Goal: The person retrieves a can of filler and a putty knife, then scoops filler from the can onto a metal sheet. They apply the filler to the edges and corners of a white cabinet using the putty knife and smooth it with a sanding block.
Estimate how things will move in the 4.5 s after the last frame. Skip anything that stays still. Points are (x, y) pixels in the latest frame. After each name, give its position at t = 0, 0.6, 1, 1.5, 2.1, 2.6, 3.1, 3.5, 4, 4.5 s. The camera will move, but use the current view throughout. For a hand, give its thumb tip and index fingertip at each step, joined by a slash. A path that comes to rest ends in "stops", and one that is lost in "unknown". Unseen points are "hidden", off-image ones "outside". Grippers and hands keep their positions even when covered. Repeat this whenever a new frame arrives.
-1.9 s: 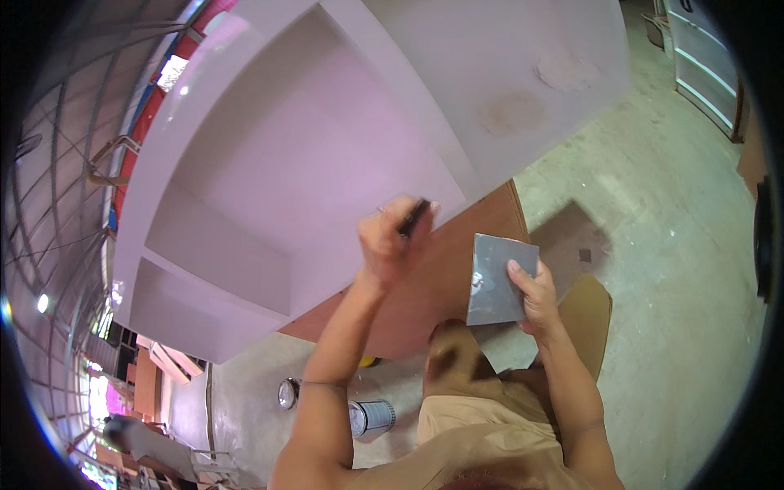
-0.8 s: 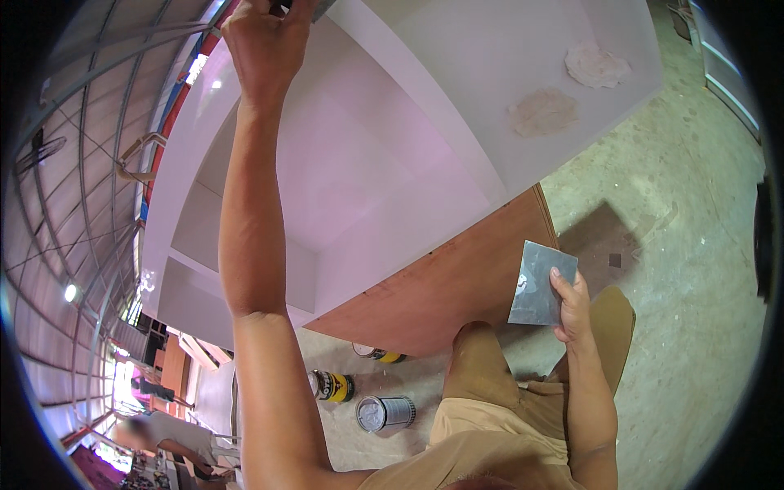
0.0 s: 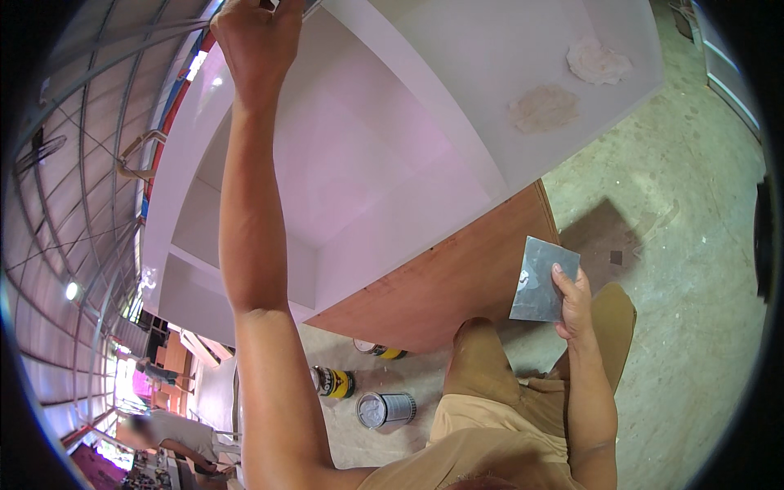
small dark putty knife: (287, 4) (271, 10) (266, 14) (266, 17) (280, 15) (256, 52) (458, 283) (327, 178) (253, 114) (278, 67)
square metal sheet: (544, 281) (545, 280) (545, 281) (544, 280) (545, 280) (545, 281) (506, 307) (540, 236) (554, 245) (554, 246)
left hand: outside outside (297, 3)/(279, 4) (294, 8)/(280, 5) outside (275, 53)/(256, 48) (458, 273)/(456, 261) (330, 193)/(322, 202) (253, 120)/(246, 116) (278, 73)/(271, 66)
right hand: (557, 265)/(551, 259) (557, 266)/(552, 257) (557, 266)/(551, 258) (557, 266)/(551, 257) (557, 266)/(551, 257) (556, 266)/(551, 258) (520, 285)/(509, 279) (553, 223)/(544, 216) (566, 231)/(560, 224) (567, 233)/(560, 223)

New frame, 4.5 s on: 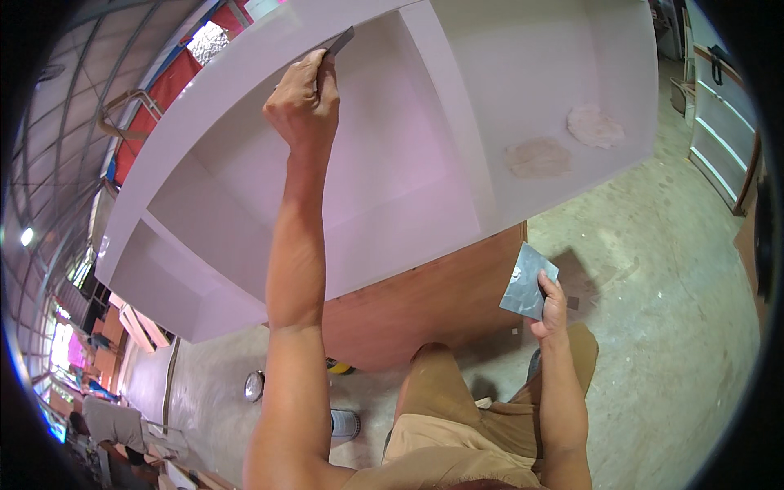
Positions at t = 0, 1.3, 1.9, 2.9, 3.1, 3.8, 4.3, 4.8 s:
small dark putty knife: (328, 54) (418, 311) (418, 299) (440, 300) (420, 288) (409, 299) (405, 307) (415, 313)
square metal sheet: (528, 283) (498, 302) (507, 295) (498, 308) (499, 304) (478, 301) (467, 309) (475, 306)
left hand: (326, 60)/(322, 50) (411, 311)/(413, 309) (408, 297)/(413, 292) (448, 295)/(437, 287) (428, 281)/(416, 278) (409, 295)/(407, 286) (386, 327)/(416, 316) (402, 339)/(425, 326)
right hand: (541, 272)/(536, 263) (507, 290)/(501, 283) (518, 279)/(512, 274) (506, 289)/(500, 279) (509, 285)/(503, 276) (485, 279)/(476, 272) (469, 291)/(460, 280) (478, 285)/(470, 275)

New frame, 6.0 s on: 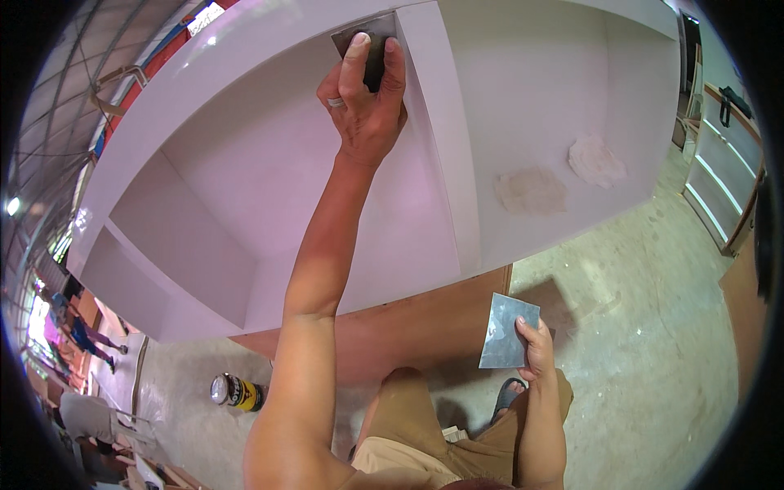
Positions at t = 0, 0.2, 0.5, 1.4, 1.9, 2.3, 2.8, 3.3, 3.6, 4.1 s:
small dark putty knife: (369, 51) (373, 46) (370, 40) (369, 44) (408, 209) (384, 327) (264, 44) (326, 14) (352, 3) (372, 334)
square metal sheet: (508, 332) (509, 332) (505, 332) (504, 333) (496, 328) (450, 343) (450, 334) (456, 333) (457, 333) (444, 356)
left hand: (382, 73)/(399, 42) (383, 65)/(403, 39) (391, 59)/(401, 31) (380, 59)/(401, 34) (406, 248)/(417, 223) (363, 347)/(391, 342) (228, 71)/(286, 64) (285, 33)/(353, 32) (335, 23)/(382, 19) (384, 326)/(381, 318)
right hand: (519, 318)/(514, 311) (519, 318)/(514, 311) (516, 317)/(511, 311) (514, 318)/(509, 313) (508, 314)/(500, 304) (472, 320)/(459, 310) (464, 320)/(458, 313) (470, 320)/(462, 312) (472, 321)/(466, 313) (457, 338)/(446, 327)

